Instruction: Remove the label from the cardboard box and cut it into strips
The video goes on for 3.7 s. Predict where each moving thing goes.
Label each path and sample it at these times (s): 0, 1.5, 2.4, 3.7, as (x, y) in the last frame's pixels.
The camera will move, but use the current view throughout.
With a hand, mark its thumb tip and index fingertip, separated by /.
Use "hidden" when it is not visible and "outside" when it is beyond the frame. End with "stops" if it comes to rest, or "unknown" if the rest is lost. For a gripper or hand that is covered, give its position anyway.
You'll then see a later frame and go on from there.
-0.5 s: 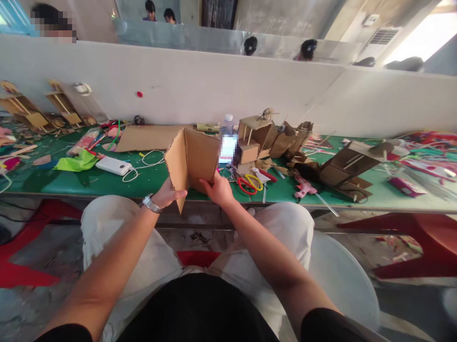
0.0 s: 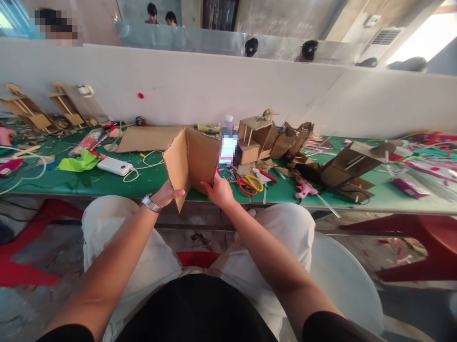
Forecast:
brown cardboard panel: (203, 160) (206, 161) (200, 160) (232, 191)
brown cardboard panel: (176, 168) (183, 170) (180, 167) (217, 216)
left hand: (185, 191)/(192, 173) (193, 199)/(191, 180) (195, 196)/(190, 172) (204, 208)/(207, 182)

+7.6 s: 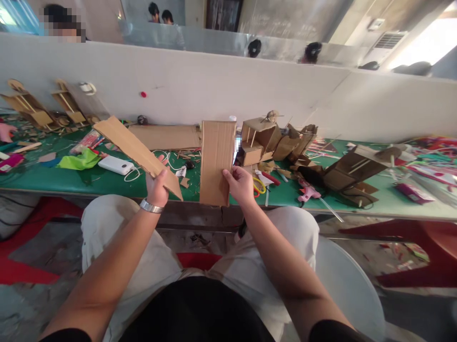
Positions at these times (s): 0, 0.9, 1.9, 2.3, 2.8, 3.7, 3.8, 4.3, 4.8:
brown cardboard panel: (217, 162) (223, 162) (220, 158) (219, 162) (197, 186) stops
brown cardboard panel: (137, 154) (138, 153) (143, 154) (167, 161) (177, 178) hidden hidden hidden hidden
left hand: (164, 170)/(159, 158) (168, 173)/(158, 158) (173, 174)/(162, 158) (182, 178)/(180, 165) (188, 179)/(203, 183) (188, 176)/(187, 169) (187, 176)/(187, 169) (186, 176)/(188, 170) (190, 180)/(189, 171)
right hand: (223, 170)/(225, 175) (220, 173)/(227, 170) (218, 174)/(227, 174) (220, 171)/(228, 174) (204, 182)/(210, 184) (207, 182)/(207, 175) (208, 182)/(207, 173) (210, 180)/(207, 172) (213, 179)/(211, 171)

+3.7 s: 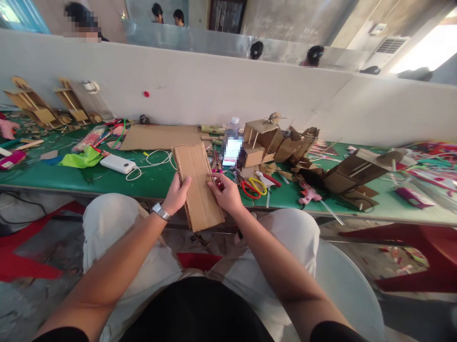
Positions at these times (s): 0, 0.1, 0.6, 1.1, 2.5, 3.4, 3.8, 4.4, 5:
brown cardboard panel: (199, 187) (198, 187) (199, 189) (200, 188) (221, 164) (221, 165) (219, 162) (190, 188) (165, 161)
left hand: (190, 176)/(189, 169) (189, 176)/(189, 169) (189, 176)/(191, 170) (193, 180)/(192, 171) (212, 213)/(201, 173) (212, 212)/(199, 171) (211, 210)/(196, 171) (189, 181)/(187, 178) (164, 154)/(162, 156)
right hand: (209, 182)/(209, 176) (210, 182)/(210, 174) (212, 181)/(209, 173) (215, 180)/(213, 171) (229, 169)/(237, 158) (228, 171)/(237, 161) (224, 173)/(234, 156) (201, 197)/(203, 174) (218, 186)/(212, 169)

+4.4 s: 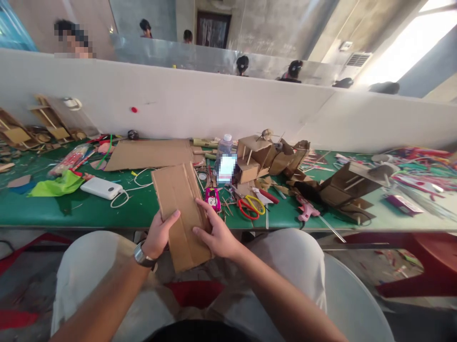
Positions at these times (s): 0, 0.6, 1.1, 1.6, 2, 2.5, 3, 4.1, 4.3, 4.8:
brown cardboard panel: (181, 217) (153, 186) (175, 189) (178, 185) (180, 179) (180, 177) (181, 179) (186, 183) (189, 186) (191, 189)
scissors with red and yellow handles: (247, 203) (247, 203) (247, 203) (246, 207) (246, 209) (246, 205) (233, 203) (228, 213) (228, 214) (226, 217)
left hand: (180, 209)/(178, 202) (152, 179)/(149, 179) (168, 172)/(168, 173) (169, 171)/(170, 173) (179, 175)/(175, 173) (177, 172)/(173, 169) (177, 173)/(174, 171) (181, 175)/(179, 173) (185, 178)/(183, 177) (181, 178)/(177, 172)
right hand: (195, 229)/(196, 200) (212, 215)/(205, 195) (227, 194)/(224, 192) (236, 194)/(235, 191) (243, 204)/(240, 196) (246, 202)/(244, 198) (234, 200)/(230, 194) (211, 204)/(214, 197) (210, 207)/(214, 198) (208, 214)/(213, 204)

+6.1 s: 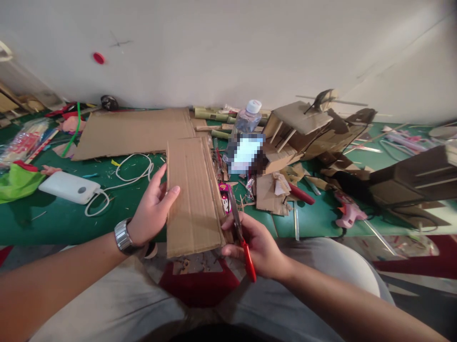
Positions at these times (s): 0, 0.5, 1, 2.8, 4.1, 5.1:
brown cardboard panel: (193, 197) (202, 202) (202, 204) (164, 159) (173, 169) (144, 137)
scissors with red and yellow handles: (242, 241) (244, 232) (243, 233) (231, 238) (234, 242) (241, 231)
left hand: (181, 185)/(170, 164) (188, 199)/(177, 170) (192, 200)/(182, 173) (176, 177)/(168, 173) (187, 194)/(183, 190) (179, 187)/(173, 180)
right hand: (220, 254)/(225, 232) (220, 239)/(236, 225) (219, 237)/(233, 225) (218, 252)/(214, 230) (221, 236)/(220, 241) (233, 226)/(227, 230)

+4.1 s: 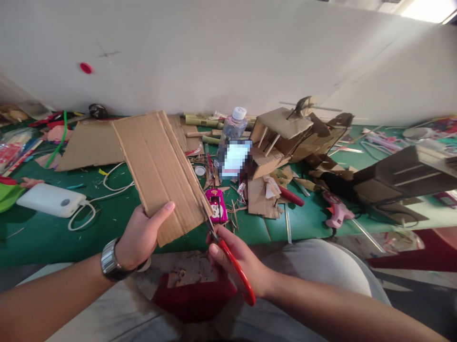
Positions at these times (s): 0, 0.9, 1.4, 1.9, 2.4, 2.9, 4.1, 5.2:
brown cardboard panel: (161, 177) (129, 145) (151, 167) (155, 170) (158, 173) (161, 173) (179, 186) (199, 206)
scissors with red and yellow handles: (224, 249) (231, 237) (228, 241) (223, 247) (222, 248) (227, 241) (241, 227) (253, 219)
left hand: (176, 202)/(172, 197) (167, 194)/(161, 188) (159, 186)/(160, 177) unknown
right hand: (209, 244)/(210, 249) (222, 232)/(217, 236) (208, 255)/(209, 231) (211, 259)/(206, 238) (213, 253)/(205, 240) (217, 236)/(211, 234) (216, 235)/(223, 222) (224, 231)/(235, 215)

